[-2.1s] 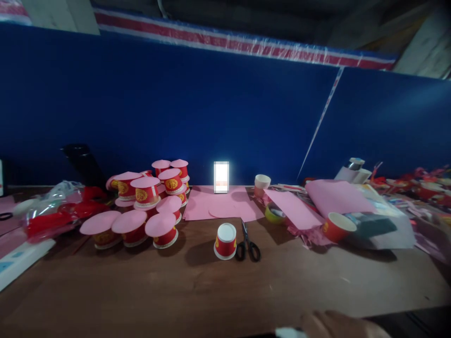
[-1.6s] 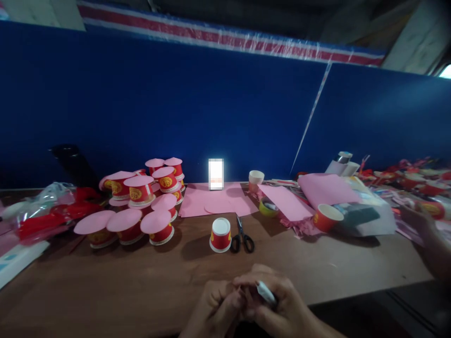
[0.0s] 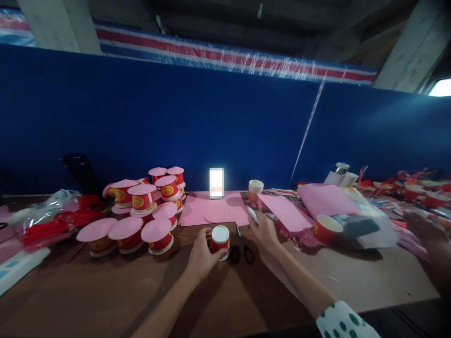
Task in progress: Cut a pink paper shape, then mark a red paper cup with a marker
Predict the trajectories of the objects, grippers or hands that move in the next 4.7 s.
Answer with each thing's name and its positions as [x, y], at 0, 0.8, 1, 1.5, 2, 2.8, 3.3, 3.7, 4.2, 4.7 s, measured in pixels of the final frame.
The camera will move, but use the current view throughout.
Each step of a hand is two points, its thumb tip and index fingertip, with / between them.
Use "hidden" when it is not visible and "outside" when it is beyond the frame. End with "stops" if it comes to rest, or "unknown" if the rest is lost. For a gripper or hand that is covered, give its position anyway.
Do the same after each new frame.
white marker pen: [253, 216] [234, 224] [227, 229] [231, 227] [233, 225] [235, 224] [235, 223] [235, 224] [229, 226] [228, 228]
red paper cup with gold emblem: [220, 242] [212, 220] [211, 221] [215, 217] [214, 218] [218, 215] [219, 217] [219, 217] [215, 219] [214, 221]
left hand: [225, 248]/[213, 229] [208, 218]/[212, 219] [206, 219]/[211, 220] [205, 218]/[209, 211] [208, 220]/[214, 218] [211, 221]/[215, 219] [213, 222]/[212, 214] [211, 221]/[216, 217] [209, 220]/[216, 217] [207, 219]/[215, 217]
right hand: [251, 217]/[250, 217] [225, 227]/[224, 219] [223, 233]/[220, 225] [227, 230]/[225, 223] [228, 231]/[227, 218] [230, 228]/[227, 221] [232, 230]/[229, 220] [231, 231]/[227, 222] [231, 233]/[223, 224] [227, 234]/[221, 224]

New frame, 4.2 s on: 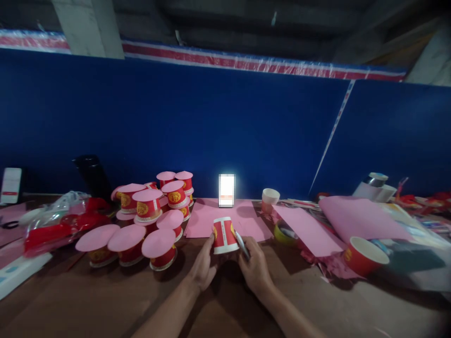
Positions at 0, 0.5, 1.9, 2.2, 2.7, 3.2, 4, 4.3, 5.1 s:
white marker pen: [241, 244] [239, 246] [251, 254] [247, 259] stops
right hand: [243, 253]/[234, 241] [239, 254]/[231, 241] [244, 255]/[238, 245] [239, 258]/[235, 248] [238, 257]/[232, 249] [237, 257]/[232, 246] [237, 256]/[232, 246] [237, 256]/[230, 247] [237, 256]/[232, 253]

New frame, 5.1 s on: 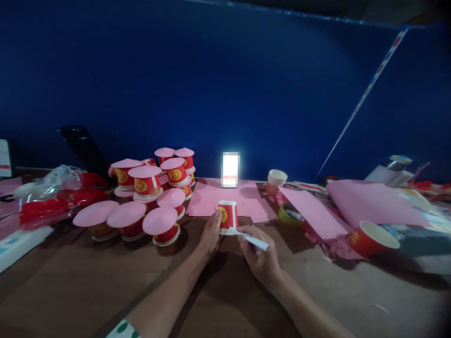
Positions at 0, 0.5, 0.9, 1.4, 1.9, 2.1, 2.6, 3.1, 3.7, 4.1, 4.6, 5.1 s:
white marker pen: [252, 240] [253, 240] [252, 239] [251, 238] [255, 236] [255, 235] [257, 233] [260, 230] [260, 230] [258, 230] [258, 236] [251, 234]
right hand: [243, 237]/[237, 233] [243, 238]/[238, 236] [244, 237]/[238, 229] [243, 236]/[237, 228] [246, 233]/[241, 228] [246, 232]/[242, 226] [248, 231]/[244, 225] [252, 227]/[246, 225] [251, 228]/[245, 228] [250, 228]/[246, 234] [251, 233]/[246, 223] [248, 231]/[244, 220]

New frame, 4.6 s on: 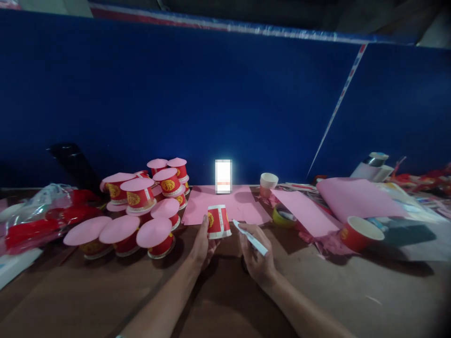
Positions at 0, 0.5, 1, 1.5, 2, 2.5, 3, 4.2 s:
white marker pen: [251, 239] [245, 238] [254, 214] [247, 228] [244, 230] [242, 230] [243, 229] [248, 223]
left hand: [207, 216]/[220, 215] [208, 216]/[218, 214] [208, 215]/[215, 214] [213, 215]/[216, 216] [216, 217]/[219, 216] [217, 217]/[219, 216] [215, 217]/[217, 217] [209, 216]/[217, 217]
right hand: [244, 237]/[239, 228] [241, 235]/[237, 225] [246, 211]/[243, 208] [242, 226]/[241, 231] [237, 230]/[236, 234] [236, 230]/[235, 234] [237, 230]/[236, 234] [243, 223]/[241, 225]

